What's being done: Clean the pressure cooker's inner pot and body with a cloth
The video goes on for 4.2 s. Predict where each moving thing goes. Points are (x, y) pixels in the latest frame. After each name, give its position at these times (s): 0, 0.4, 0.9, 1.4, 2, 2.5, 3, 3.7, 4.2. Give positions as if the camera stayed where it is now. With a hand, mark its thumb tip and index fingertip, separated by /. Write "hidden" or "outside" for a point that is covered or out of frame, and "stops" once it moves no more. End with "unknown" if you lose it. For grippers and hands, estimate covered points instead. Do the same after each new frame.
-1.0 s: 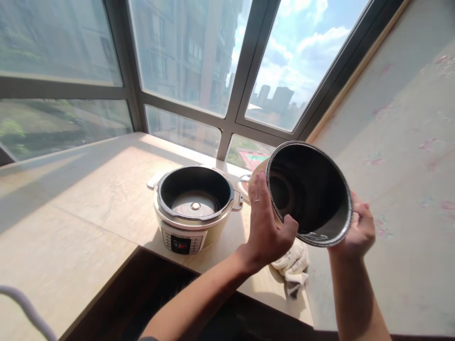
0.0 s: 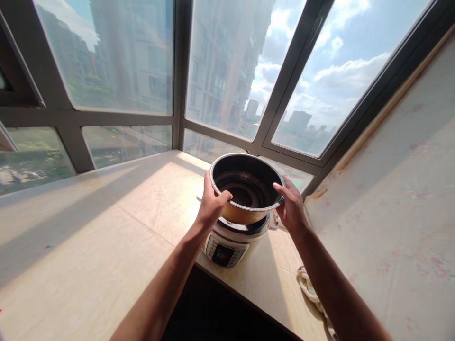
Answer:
black inner pot with copper-colored exterior: (247, 187) (243, 193) (242, 199) (239, 205) stops
left hand: (231, 192)/(223, 171) (228, 193)/(222, 178) (222, 197)/(221, 187) (221, 205)/(217, 190) (219, 209)/(218, 191) (218, 209)/(219, 196) stops
right hand: (274, 184)/(272, 173) (267, 191)/(267, 181) (262, 202)/(262, 195) (263, 213)/(263, 210) (264, 213)/(262, 210) (265, 209)/(261, 203) (265, 213)/(265, 200) (275, 221)/(281, 208) (276, 219)/(281, 202)

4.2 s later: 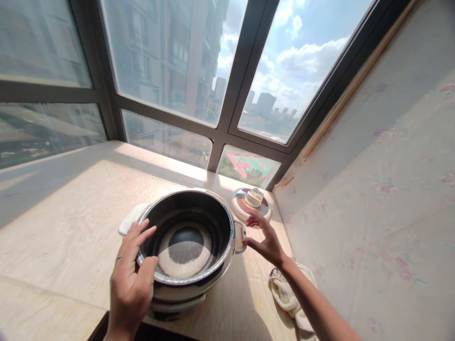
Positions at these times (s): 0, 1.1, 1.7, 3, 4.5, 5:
white and reddish-brown cooker lid: (251, 205) hidden (266, 183) (194, 222) (191, 230) (191, 230)
left hand: (155, 250)/(157, 231) (154, 247)/(158, 232) (151, 248)/(159, 232) (132, 219)/(142, 204) stops

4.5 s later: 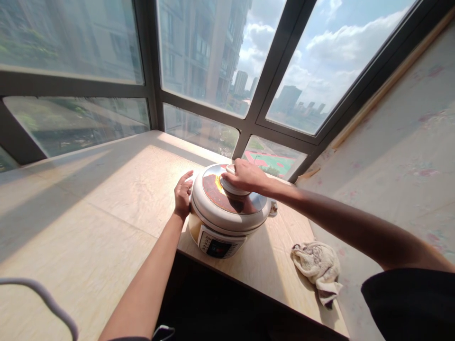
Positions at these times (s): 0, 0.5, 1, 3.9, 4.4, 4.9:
white and reddish-brown cooker lid: (230, 195) (231, 194) (231, 194) (320, 222) (325, 218) (326, 221)
gold and white pressure cooker body: (223, 233) (223, 233) (223, 233) (305, 257) (310, 256) (306, 255)
left hand: (192, 181)/(193, 173) (192, 181)/(194, 173) (192, 181)/(193, 173) (272, 203)/(272, 215) (277, 200)/(278, 211) (261, 206)/(265, 208)

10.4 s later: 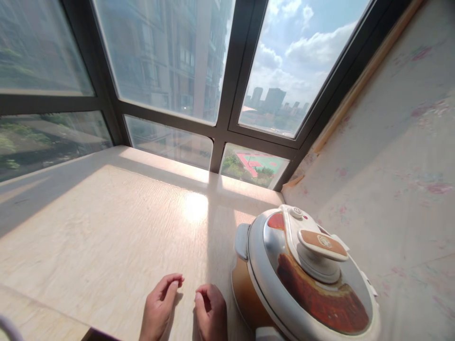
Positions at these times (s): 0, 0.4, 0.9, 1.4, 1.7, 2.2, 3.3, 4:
left hand: (178, 280)/(180, 279) (177, 279)/(179, 277) (177, 278)/(178, 276) (176, 279)/(178, 276) (176, 280)/(179, 277) (176, 281)/(180, 277) (183, 288)/(188, 279) (190, 294)/(190, 270)
right hand: (200, 295)/(196, 300) (201, 295)/(196, 300) (200, 295)/(196, 300) (200, 295)/(196, 299) (200, 294)/(196, 298) (200, 294)/(195, 298) (205, 315)/(205, 311) (203, 326)/(197, 323)

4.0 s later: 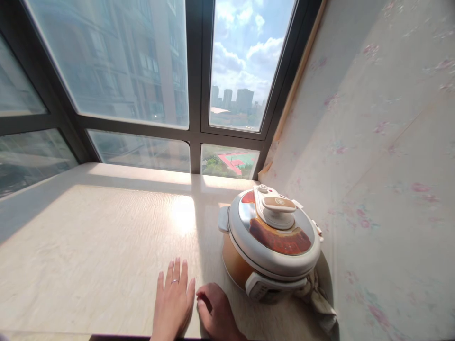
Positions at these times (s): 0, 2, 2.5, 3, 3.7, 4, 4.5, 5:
right hand: (203, 301)/(197, 300) (336, 261)/(331, 258) (327, 257)/(326, 252) (324, 249)/(321, 246) (330, 257)/(329, 247) (320, 248)/(318, 241) (312, 237)/(305, 232) (312, 228)/(300, 222)

